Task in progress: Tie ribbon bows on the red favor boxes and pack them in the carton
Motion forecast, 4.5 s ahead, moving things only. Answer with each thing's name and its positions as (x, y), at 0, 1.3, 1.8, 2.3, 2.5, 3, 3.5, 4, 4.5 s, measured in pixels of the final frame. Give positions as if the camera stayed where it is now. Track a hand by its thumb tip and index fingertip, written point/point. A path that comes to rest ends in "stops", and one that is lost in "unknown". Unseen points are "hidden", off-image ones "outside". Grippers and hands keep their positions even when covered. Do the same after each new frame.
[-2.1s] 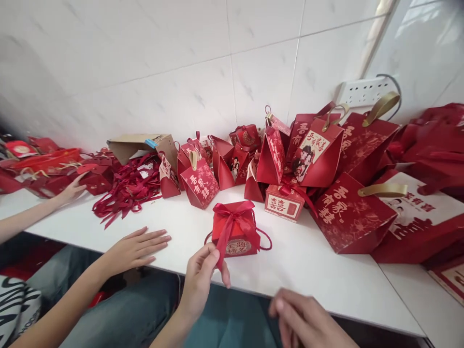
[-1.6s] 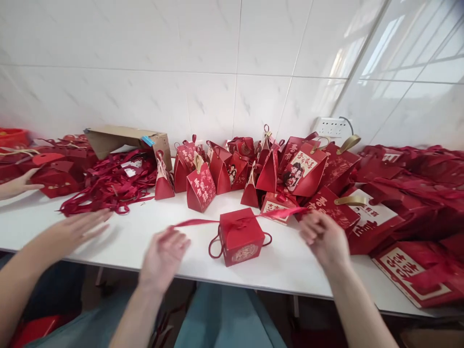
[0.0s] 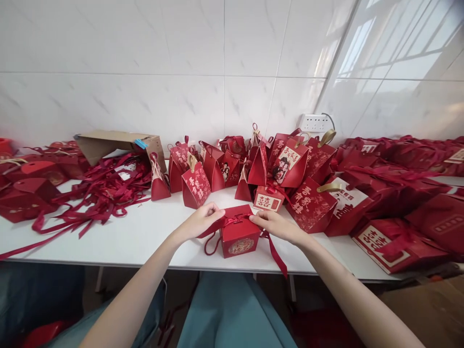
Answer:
red favor box with ribbon bow and cord handles: (240, 232) (245, 246) stops
left hand: (226, 212)/(219, 220) (226, 231)/(217, 247) (221, 238)/(225, 240) (237, 225)/(237, 232) (244, 220)/(245, 226) (231, 216)/(227, 224) (239, 212)/(238, 215) (242, 231)/(236, 235) (240, 221)/(240, 236)
right hand: (247, 217)/(256, 228) (256, 228)/(257, 239) (244, 226)/(237, 230) (242, 226)/(237, 226) (243, 226)/(236, 228) (244, 227)/(237, 226) (243, 227)/(243, 225) (245, 223)/(248, 224) (247, 224)/(246, 226)

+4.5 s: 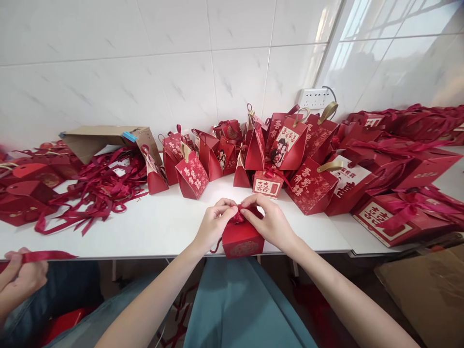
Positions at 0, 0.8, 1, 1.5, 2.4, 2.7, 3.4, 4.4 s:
left hand: (237, 207)/(238, 222) (223, 216)/(224, 227) (224, 224)/(230, 225) (225, 227)/(230, 230) (219, 218)/(223, 230) (217, 220)/(221, 232) (233, 217)/(236, 221) (216, 217)/(212, 227)
right hand: (244, 211)/(244, 212) (264, 216)/(254, 219) (267, 216)/(255, 220) (249, 217)/(262, 230) (250, 215)/(261, 225) (255, 217)/(264, 225) (257, 209)/(257, 218) (260, 202)/(270, 223)

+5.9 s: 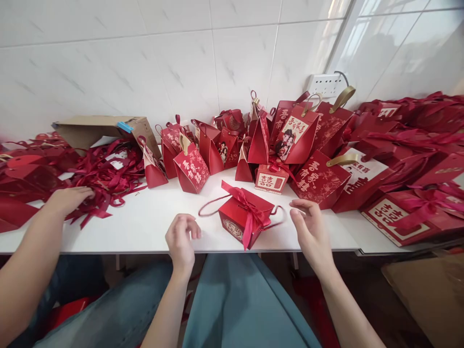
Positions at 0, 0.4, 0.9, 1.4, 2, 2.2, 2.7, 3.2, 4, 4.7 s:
red favor box with ribbon bow and cord handles: (245, 217) (245, 217) (252, 213) (257, 216) (259, 218) (258, 218) (259, 219) (259, 219) (258, 217) (257, 214)
left hand: (186, 216)/(194, 222) (212, 216)/(218, 224) (229, 211)/(235, 226) (238, 201)/(248, 203) (256, 205)/(257, 206) (256, 205)/(258, 204) (257, 203)/(268, 197) (259, 203)/(266, 195) (239, 203)/(231, 220) (237, 203)/(231, 221)
right hand: (293, 208)/(293, 203) (278, 215)/(281, 196) (239, 225)/(238, 212) (259, 234)/(248, 235) (291, 246)/(285, 252) (298, 204)/(291, 230) (280, 219)/(289, 236) (286, 217)/(294, 236) (266, 191)/(275, 203) (248, 247)/(246, 228)

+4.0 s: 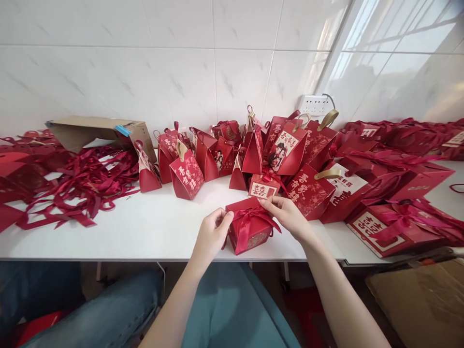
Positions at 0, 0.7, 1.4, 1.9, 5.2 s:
left hand: (232, 211)/(224, 227) (230, 211)/(223, 228) (233, 207)/(225, 223) (246, 227)/(245, 229) (281, 258)/(303, 244)
right hand: (259, 200)/(267, 212) (238, 255)/(237, 235) (318, 285)/(297, 287) (259, 250)/(274, 200) unknown

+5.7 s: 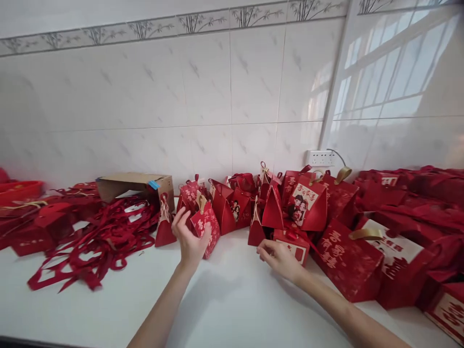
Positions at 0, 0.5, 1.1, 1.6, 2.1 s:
small red floral favor box with gold handle: (206, 228) (223, 251) (266, 262) (265, 268) (264, 272)
left hand: (209, 225)/(193, 213) (212, 237)/(212, 238) (260, 247)/(257, 250) (261, 242)/(260, 241) (261, 239)/(268, 238)
right hand: (259, 248)/(260, 259) (258, 257)/(259, 235) (274, 240)/(275, 223) (269, 237)/(271, 243) (271, 245)/(271, 240)

